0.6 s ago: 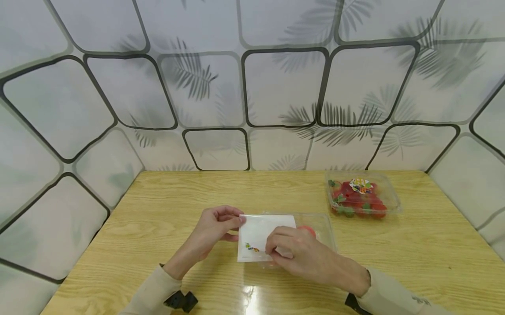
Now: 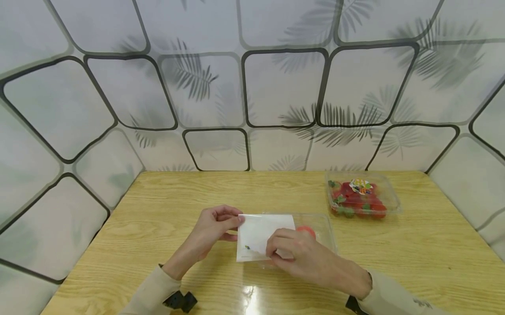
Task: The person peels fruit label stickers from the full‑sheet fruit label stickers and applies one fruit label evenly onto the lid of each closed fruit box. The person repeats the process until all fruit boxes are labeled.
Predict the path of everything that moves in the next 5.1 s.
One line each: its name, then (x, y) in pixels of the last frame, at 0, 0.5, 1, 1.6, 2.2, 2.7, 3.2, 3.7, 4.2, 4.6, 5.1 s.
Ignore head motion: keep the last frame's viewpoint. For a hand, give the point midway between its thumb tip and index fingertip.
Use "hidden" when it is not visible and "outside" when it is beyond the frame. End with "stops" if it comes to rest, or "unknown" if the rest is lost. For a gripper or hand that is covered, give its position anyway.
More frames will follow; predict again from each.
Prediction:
white sticker backing sheet: (265, 237) (264, 235) (263, 233) (262, 232) (257, 231) (238, 231) (229, 235) (223, 225) stops
colorful fruit label sticker: (255, 251) (256, 253) (257, 253) (259, 252) (272, 234) (297, 228) (301, 234) (298, 236) stops
left hand: (243, 217) (242, 217) (240, 216) (239, 215) (234, 213) (217, 212) (210, 215) (204, 209) (210, 209) (241, 228) (256, 239)
right hand: (270, 260) (268, 262) (268, 262) (269, 256) (283, 237) (308, 223) (310, 224) (305, 227) (305, 227) (304, 226) (303, 231)

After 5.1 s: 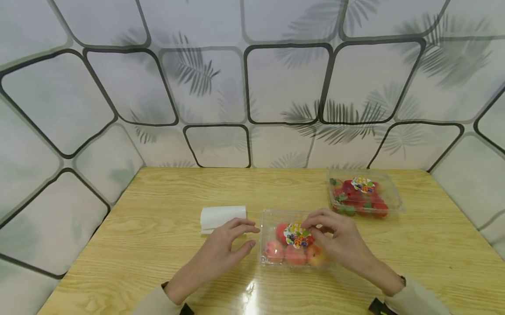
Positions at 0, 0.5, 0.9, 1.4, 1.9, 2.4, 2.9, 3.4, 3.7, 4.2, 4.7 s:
right hand: (305, 229) (303, 233) (301, 237) (300, 240) (300, 239) (300, 239) (300, 240) (301, 239) (302, 239) (304, 237) (303, 234)

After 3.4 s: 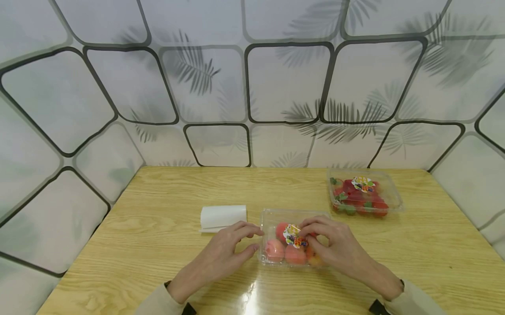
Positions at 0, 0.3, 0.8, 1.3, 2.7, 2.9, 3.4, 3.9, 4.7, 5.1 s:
colorful fruit label sticker: (296, 236) (296, 236) (296, 235) (297, 235) (298, 232) (298, 232) (294, 233) (293, 234) (284, 213) (281, 197)
clear plastic box of peaches: (298, 238) (298, 238) (298, 238) (298, 238) (298, 238) (298, 238) (297, 238) (296, 239) (287, 219) (284, 203)
left hand: (261, 241) (261, 241) (261, 241) (262, 241) (259, 239) (256, 237) (252, 237) (251, 239) (230, 219) (215, 215)
right hand: (302, 238) (302, 238) (304, 237) (303, 233) (325, 217) (326, 219) (324, 228) (323, 228) (314, 206) (311, 192)

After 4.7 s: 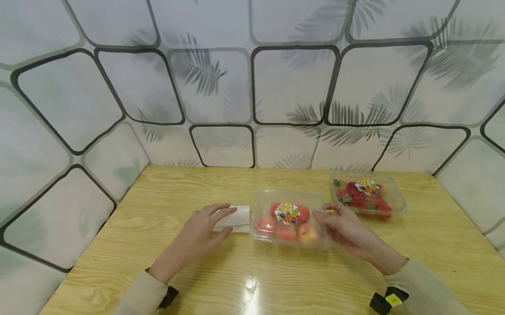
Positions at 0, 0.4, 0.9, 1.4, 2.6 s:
colorful fruit label sticker: (287, 214) (285, 198) (283, 187) stops
clear plastic box of peaches: (290, 220) (288, 204) (287, 193) stops
left hand: (234, 219) (219, 214) (202, 211) (197, 211) (213, 219)
right hand: (317, 208) (315, 193) (311, 181) (309, 177) (297, 187)

